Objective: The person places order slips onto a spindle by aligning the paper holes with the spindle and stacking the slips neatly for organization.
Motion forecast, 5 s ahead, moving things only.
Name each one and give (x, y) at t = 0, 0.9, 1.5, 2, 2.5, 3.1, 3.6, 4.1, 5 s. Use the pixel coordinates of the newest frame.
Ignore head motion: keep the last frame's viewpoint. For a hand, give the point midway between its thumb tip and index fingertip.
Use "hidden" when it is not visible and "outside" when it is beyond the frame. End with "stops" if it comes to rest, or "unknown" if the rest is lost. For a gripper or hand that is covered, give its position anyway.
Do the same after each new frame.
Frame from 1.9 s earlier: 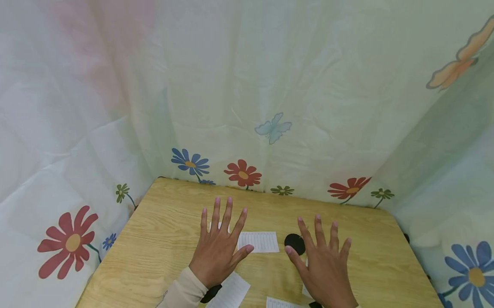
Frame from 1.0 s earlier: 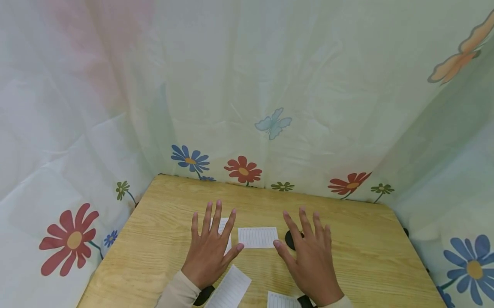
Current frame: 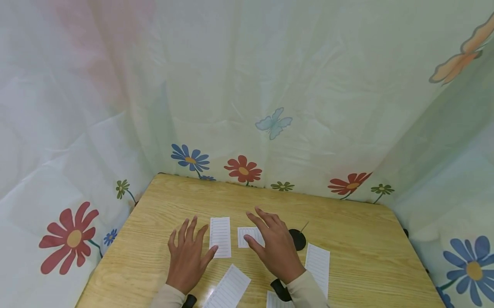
white lined order slip: (221, 237) (221, 237) (221, 237) (222, 236) (221, 236) (223, 236) (219, 229) (217, 223) (224, 223)
left hand: (223, 236) (220, 245) (221, 250) (221, 250) (221, 250) (221, 250) (219, 243) (215, 237) (216, 231)
right hand: (256, 225) (242, 220) (237, 222) (236, 222) (238, 222) (240, 219) (240, 214) (240, 210) (253, 212)

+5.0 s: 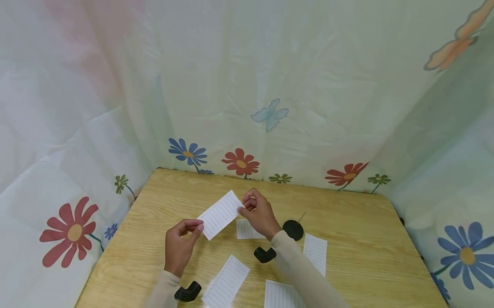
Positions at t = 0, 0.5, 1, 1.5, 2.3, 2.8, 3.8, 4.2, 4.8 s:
white lined order slip: (221, 215) (227, 214) (240, 215) (256, 216) (278, 214) (287, 216) stops
left hand: (214, 223) (219, 220) (231, 218) (246, 217) (268, 212) (278, 213) stops
right hand: (251, 204) (258, 208) (272, 213) (287, 210) (310, 208) (318, 209) stops

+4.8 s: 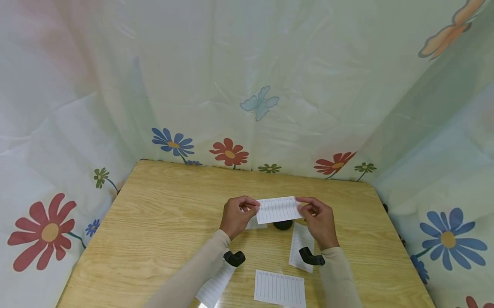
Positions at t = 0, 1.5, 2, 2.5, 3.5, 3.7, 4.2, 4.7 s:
white lined order slip: (279, 210) (272, 221) (271, 223) stops
left hand: (270, 206) (266, 218) (264, 220) (263, 220) (262, 221) (262, 222) (247, 229) (232, 246)
right hand: (308, 203) (300, 214) (299, 216) (297, 218) (295, 221) (295, 220) (294, 222) (273, 235)

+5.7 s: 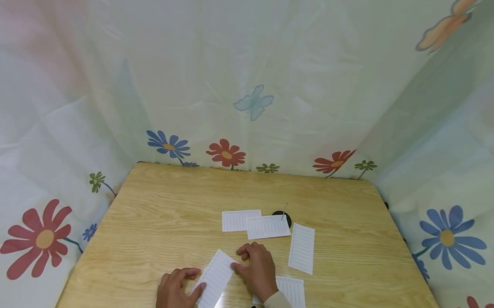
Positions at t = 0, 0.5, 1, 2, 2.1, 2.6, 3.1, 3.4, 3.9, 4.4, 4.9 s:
white lined order slip: (214, 279) (212, 278) (212, 279) (215, 281) (215, 279) (215, 273) (214, 274) (216, 270) (219, 264) (221, 259) (228, 253)
left hand: (213, 279) (212, 281) (213, 281) (211, 280) (210, 279) (211, 277) (207, 273) (208, 271) (211, 266) (213, 262) (220, 255)
right hand: (245, 260) (244, 262) (244, 263) (245, 263) (245, 262) (246, 260) (245, 261) (246, 259) (249, 255) (253, 250) (260, 244)

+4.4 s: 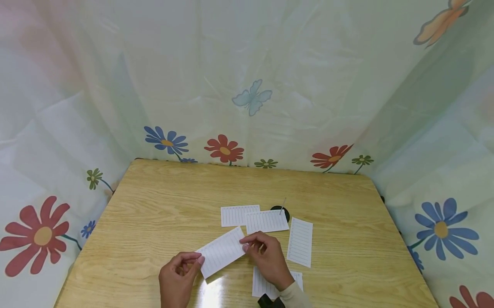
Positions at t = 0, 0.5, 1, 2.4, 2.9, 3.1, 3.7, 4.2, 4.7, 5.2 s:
white lined order slip: (222, 252) (229, 245) (237, 239) (254, 210) (262, 202) (265, 199) (272, 201) (271, 202) (271, 203) (269, 206)
left hand: (213, 257) (219, 250) (227, 242) (245, 210) (253, 201) (257, 198) (265, 198) (265, 199) (264, 200) (263, 203)
right hand: (253, 244) (260, 238) (267, 232) (285, 209) (294, 201) (297, 198) (303, 198) (301, 198) (301, 199) (299, 203)

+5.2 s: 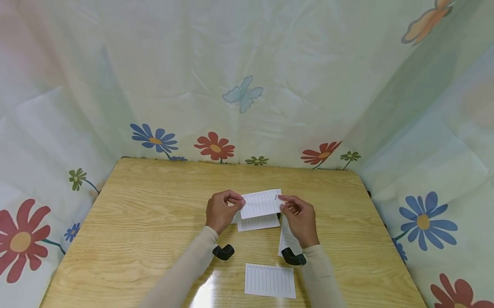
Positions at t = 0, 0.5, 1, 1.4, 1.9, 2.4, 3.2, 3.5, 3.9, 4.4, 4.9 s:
white lined order slip: (261, 204) (257, 208) (256, 213) stops
left hand: (255, 201) (253, 205) (251, 209) (251, 213) (251, 215) (251, 216) (257, 235) (259, 243) (261, 254) (261, 259) (264, 262)
right hand: (290, 200) (287, 207) (284, 212) (284, 214) (284, 215) (285, 215) (298, 225) (299, 236) (298, 256) (298, 268) (296, 273)

